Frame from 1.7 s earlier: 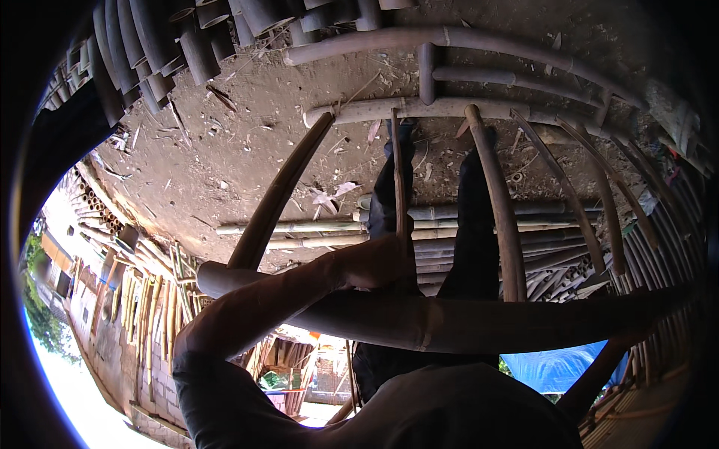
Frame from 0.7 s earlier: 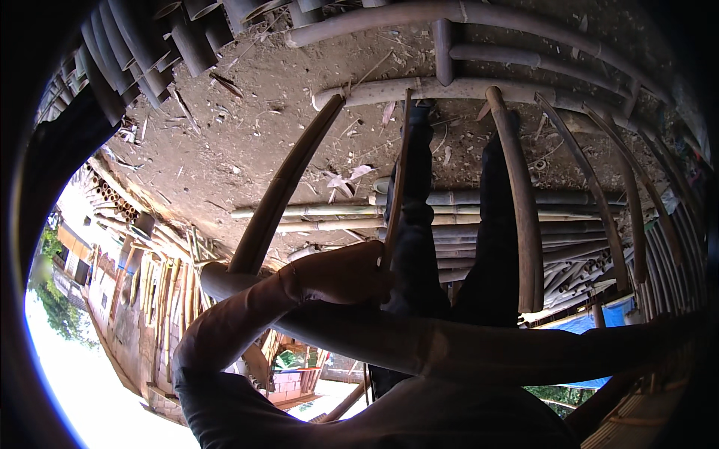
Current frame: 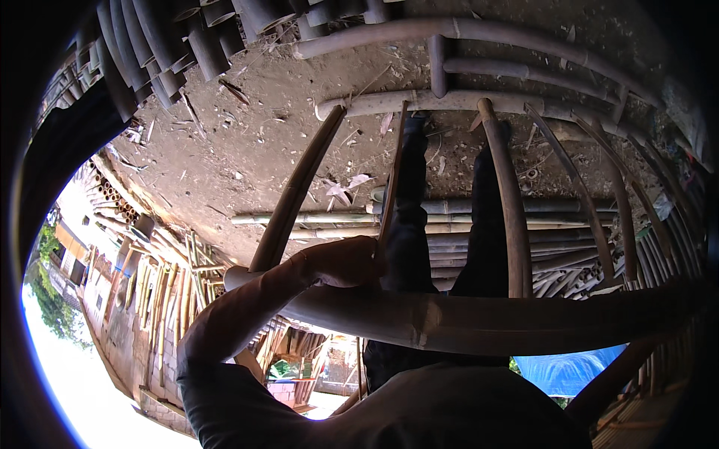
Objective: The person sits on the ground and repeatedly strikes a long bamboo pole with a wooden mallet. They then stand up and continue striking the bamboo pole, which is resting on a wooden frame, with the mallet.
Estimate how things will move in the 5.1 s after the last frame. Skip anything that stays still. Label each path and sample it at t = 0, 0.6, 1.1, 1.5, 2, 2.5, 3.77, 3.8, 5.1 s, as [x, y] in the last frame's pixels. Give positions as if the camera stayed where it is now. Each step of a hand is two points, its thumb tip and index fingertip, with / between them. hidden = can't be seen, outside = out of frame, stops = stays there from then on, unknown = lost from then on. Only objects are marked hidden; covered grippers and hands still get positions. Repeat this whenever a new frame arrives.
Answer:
long thick brown bamboo pole: [483, 326] [491, 305] [516, 289] [576, 281] [561, 180] [637, 237] [584, 261] [585, 264] [584, 283]
left hand: [389, 266]/[379, 268] [382, 259]/[376, 260] [379, 245]/[366, 243] [379, 295]/[382, 258] [361, 260]/[375, 221] [384, 273]/[402, 224] [420, 264]/[443, 212] [407, 265]/[431, 213] [361, 254]/[389, 204]
right hand: [673, 291]/[683, 283] [671, 310]/[672, 284] [662, 295]/[659, 270] [667, 277]/[659, 255] [533, 328]/[544, 319] [356, 235]/[342, 222] [208, 260]/[264, 221] [206, 259]/[262, 219] [223, 233]/[281, 221]

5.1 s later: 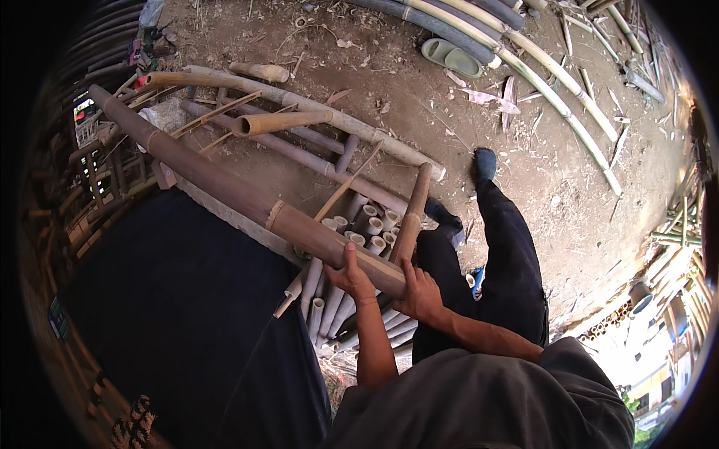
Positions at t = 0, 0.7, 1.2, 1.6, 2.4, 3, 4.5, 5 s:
long thick brown bamboo pole: [213, 180] [222, 176] [227, 182] [229, 164] [221, 161] [207, 154] [149, 143] [146, 152]
left hand: [348, 244]/[328, 245] [357, 236]/[336, 228] [358, 235]/[338, 232] [369, 237]/[352, 228] [334, 212]/[308, 221] [256, 165]/[249, 176] [210, 163]/[200, 172] [209, 169]/[200, 180]
right hand: [396, 297]/[409, 254] [396, 292]/[419, 254] [386, 299]/[414, 260] [383, 300]/[399, 254] [400, 290]/[408, 252] [413, 285]/[408, 243] [264, 163]/[248, 157] [266, 175]/[251, 167]

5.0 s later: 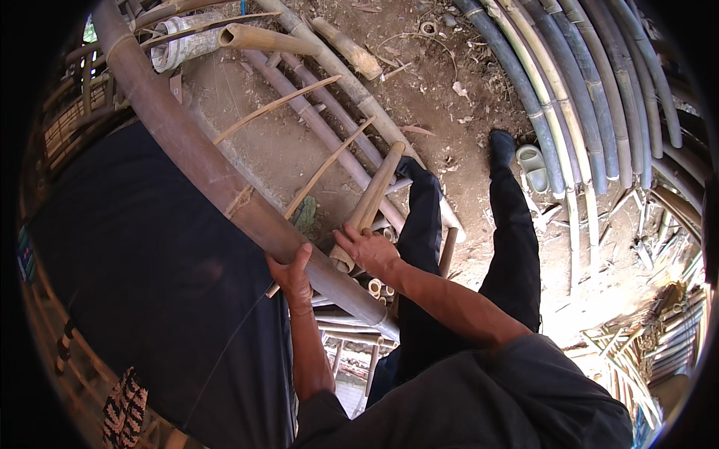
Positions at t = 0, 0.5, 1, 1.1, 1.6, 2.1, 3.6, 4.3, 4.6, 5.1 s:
left hand: [308, 243]/[278, 229] [310, 243]/[279, 228] [305, 245]/[277, 230] [306, 245]/[277, 229] [306, 250]/[276, 235] [328, 271]/[310, 255] [330, 266]/[314, 256] [313, 257]/[295, 246] [272, 233]/[275, 218] [250, 222]/[262, 205]
right hand: [358, 252]/[340, 231] [340, 232]/[333, 225] [344, 237]/[337, 226] [359, 214]/[350, 207] [346, 243]/[338, 239] [345, 241]/[335, 233] [341, 229]/[344, 243] [333, 235]/[344, 236] [314, 222]/[311, 190] [283, 198]/[283, 185]

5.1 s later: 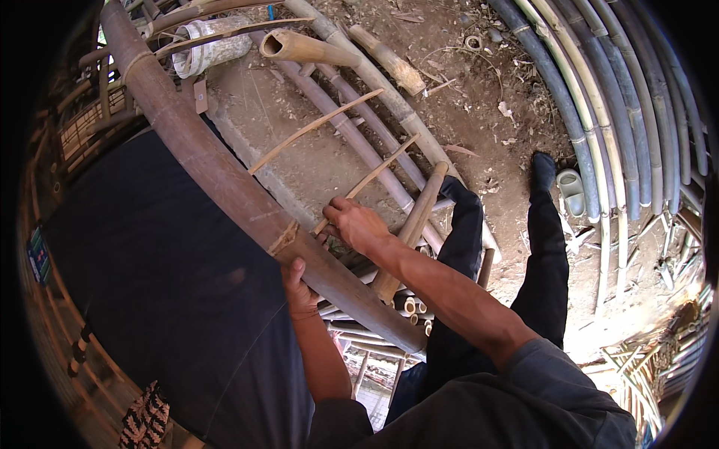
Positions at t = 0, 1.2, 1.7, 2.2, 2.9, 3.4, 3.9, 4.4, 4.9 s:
long thick brown bamboo pole: [225, 185] [227, 176] [224, 181] [221, 183] [214, 189] [185, 184] [159, 176] [212, 134] [237, 124]
wooden club mallet with frayed head: [388, 61] [388, 61] [388, 61] [388, 61] [388, 61] [388, 61] [386, 63] [454, 45] [521, 293]
left hand: [298, 260]/[306, 236] [304, 258]/[309, 234] [283, 253]/[292, 223] [270, 259]/[298, 223] [295, 277]/[311, 255] [312, 293]/[296, 273] [304, 290]/[283, 275] [313, 243]/[304, 230] [321, 218]/[320, 214]
right hand: [330, 231]/[329, 216] [378, 244]/[379, 217] [329, 223]/[332, 213] [334, 233]/[335, 217] [341, 253]/[338, 237] [418, 112]/[432, 89] [407, 103]/[420, 82] [494, 135]/[496, 99] [516, 278]/[516, 225]

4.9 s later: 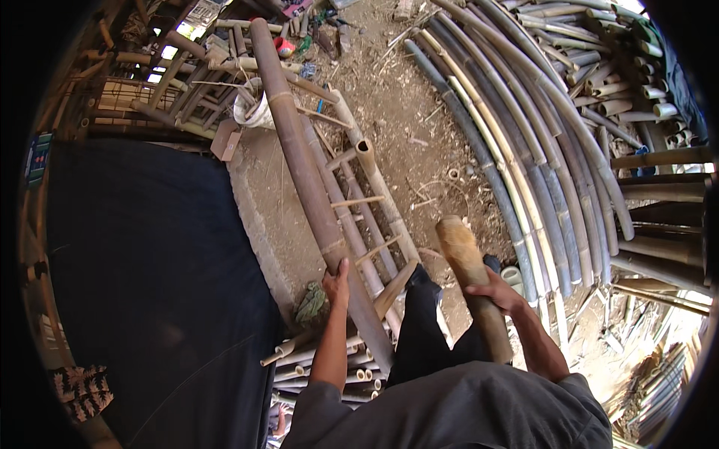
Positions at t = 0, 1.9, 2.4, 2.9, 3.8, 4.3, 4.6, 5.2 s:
long thick brown bamboo pole: [309, 180] [311, 185] [300, 155] [290, 159] [294, 162] [296, 160] [294, 161] [285, 173]
wooden club mallet with frayed head: [474, 286] [385, 293] [386, 169] [407, 206] [343, 259] [360, 238] [376, 239] [425, 244]
left hand: [347, 258]/[337, 262] [381, 314]/[354, 305] [334, 212]/[308, 210] [311, 206]/[313, 206] [311, 204]/[317, 205] [314, 206]/[318, 205] [312, 204]/[316, 204] [342, 261]/[332, 262]
right hand: [470, 286]/[469, 269] [402, 311]/[389, 268] [395, 199]/[399, 158] [406, 242]/[414, 210] [365, 284]/[326, 271] [367, 273]/[341, 251] [390, 290]/[358, 253] [429, 289]/[424, 254]

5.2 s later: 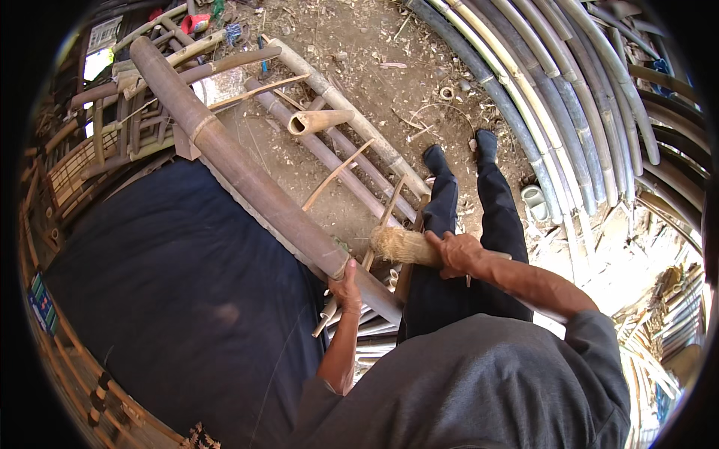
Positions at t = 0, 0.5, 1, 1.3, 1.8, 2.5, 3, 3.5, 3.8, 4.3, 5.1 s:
long thick brown bamboo pole: [253, 189] [245, 188] [237, 186] [236, 188] [234, 189] [238, 185] [249, 179] [252, 183] [258, 186] [268, 170] [255, 179]
wooden club mallet with frayed head: [436, 251] [436, 234] [426, 220] [408, 224] [378, 194] [402, 155] [364, 166] [408, 201] [406, 218] [355, 274] [447, 145]
left hand: [351, 261]/[342, 257] [313, 234]/[303, 231] [282, 230]/[292, 220] [275, 230]/[290, 223] [272, 232]/[283, 218] [287, 229]/[296, 221] [301, 226]/[301, 216] [331, 239]/[303, 237] [362, 263]/[337, 259] [380, 270]/[354, 259] [293, 209]/[289, 207]
right hand: [449, 273]/[437, 230] [442, 260]/[444, 215] [435, 245]/[434, 203] [418, 247]/[407, 204] [390, 223]/[379, 175] [407, 185]/[413, 133] [378, 196]/[373, 142] [423, 231]/[414, 179] [425, 257]/[416, 195] [365, 285]/[321, 275] [449, 172]/[457, 118]

